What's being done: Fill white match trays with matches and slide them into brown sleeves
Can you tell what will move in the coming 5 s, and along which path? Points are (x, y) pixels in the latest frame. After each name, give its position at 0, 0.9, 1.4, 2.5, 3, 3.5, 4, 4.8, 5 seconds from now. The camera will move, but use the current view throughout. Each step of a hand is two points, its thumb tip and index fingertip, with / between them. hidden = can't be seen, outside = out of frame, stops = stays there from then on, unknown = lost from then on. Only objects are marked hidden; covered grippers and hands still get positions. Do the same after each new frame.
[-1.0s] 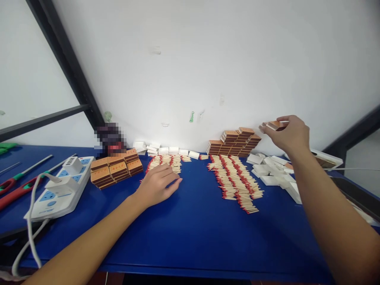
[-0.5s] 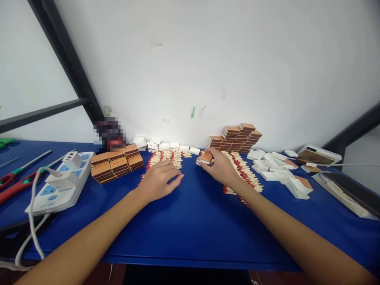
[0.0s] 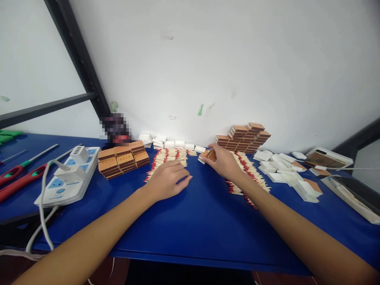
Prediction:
white match tray: hidden (198, 149) (199, 142) (204, 194) (205, 192) (206, 193) (206, 194) (207, 195) (206, 191)
red-tipped match: hidden hidden hidden (235, 193) (222, 185) (207, 194) (204, 197) (206, 200) hidden
left hand: (191, 176)/(188, 179) (191, 177)/(188, 179) (188, 172)/(187, 171) (199, 202)/(200, 192) (203, 201)/(201, 191) (203, 200)/(202, 191) (204, 201)/(203, 192) (205, 204)/(203, 192) (203, 199)/(200, 191)
right hand: (203, 158)/(207, 149) (198, 147)/(199, 147) (203, 145)/(203, 147) (239, 194)/(241, 197) (224, 186)/(229, 190) (213, 194)/(214, 198) (211, 197)/(213, 202) (217, 188)/(219, 191) (236, 191)/(239, 194)

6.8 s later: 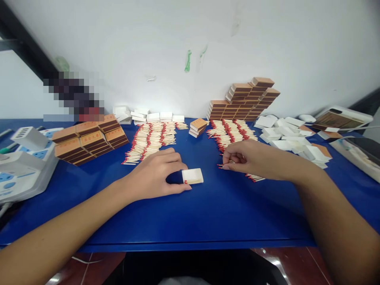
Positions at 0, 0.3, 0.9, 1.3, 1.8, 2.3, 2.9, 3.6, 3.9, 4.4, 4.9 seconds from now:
red-tipped match: (223, 167) (224, 166) (222, 168) (208, 168) (193, 180) hidden hidden hidden hidden hidden hidden
red-tipped match: hidden hidden hidden hidden hidden hidden (224, 165) (193, 178) hidden hidden hidden
right hand: (222, 168)/(229, 169) (222, 168)/(227, 168) (222, 170)/(228, 171) (210, 170)/(215, 172) (194, 180)/(200, 182) (226, 168)/(230, 170) (223, 166)/(227, 168) (194, 175)/(197, 180) (204, 174)/(202, 179) (210, 183)/(200, 193) (221, 154)/(211, 158)

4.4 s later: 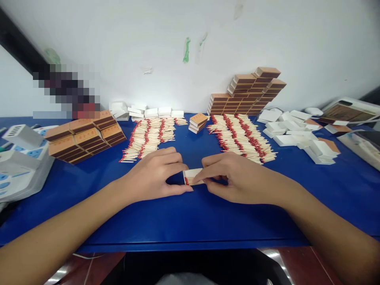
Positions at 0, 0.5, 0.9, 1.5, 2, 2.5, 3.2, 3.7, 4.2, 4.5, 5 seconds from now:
red-tipped match: hidden hidden hidden hidden (234, 165) (228, 166) (193, 173) hidden hidden hidden hidden
red-tipped match: hidden hidden hidden hidden hidden hidden hidden (232, 160) (225, 162) (194, 171) hidden
right hand: (211, 181)/(200, 191) (222, 150)/(211, 154) (249, 153)/(246, 155) (244, 164)/(244, 166) (242, 163)/(241, 167) (233, 166)/(236, 170) (198, 172)/(199, 176) (239, 157)/(242, 163) (229, 164)/(233, 168) (201, 170)/(201, 174) (230, 148)/(230, 154)

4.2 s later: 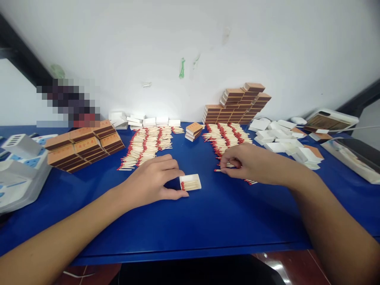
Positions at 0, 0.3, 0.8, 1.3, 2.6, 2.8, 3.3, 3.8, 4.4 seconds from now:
red-tipped match: (220, 170) (191, 179) hidden hidden hidden hidden hidden hidden hidden
red-tipped match: hidden hidden hidden hidden (221, 169) (198, 176) hidden hidden hidden
right hand: (224, 172)/(228, 175) (198, 178)/(198, 182) (224, 157)/(224, 162) (232, 167)/(229, 171) (225, 170)/(231, 174) (204, 177)/(206, 180) (212, 168)/(213, 172) (235, 166)/(235, 170) unknown

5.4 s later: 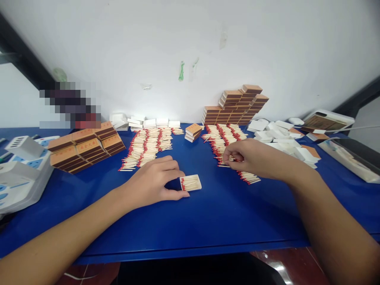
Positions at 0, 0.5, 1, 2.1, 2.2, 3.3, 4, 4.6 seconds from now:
red-tipped match: (224, 165) (224, 166) (195, 178) hidden hidden hidden hidden hidden
red-tipped match: hidden hidden hidden (212, 168) (203, 175) hidden hidden hidden
red-tipped match: hidden hidden hidden hidden hidden (228, 165) (227, 164) (197, 179)
right hand: (230, 163)/(229, 166) (223, 167)/(227, 169) (197, 178)/(201, 180) (216, 169)/(220, 172) (207, 174)/(210, 177) (232, 164)/(233, 169) (231, 163)/(233, 166) (202, 178)/(202, 180)

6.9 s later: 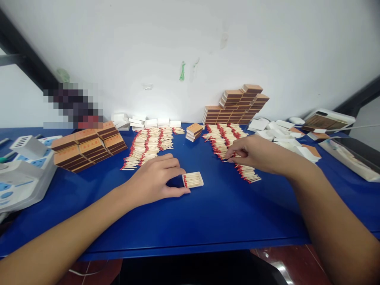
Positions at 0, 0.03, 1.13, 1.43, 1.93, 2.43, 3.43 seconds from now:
right hand: (232, 159)/(228, 162) (232, 159)/(228, 162) (230, 159)/(224, 160) (230, 159)/(227, 163) (219, 162)/(224, 167) (211, 161)/(210, 163) (230, 160)/(233, 162)

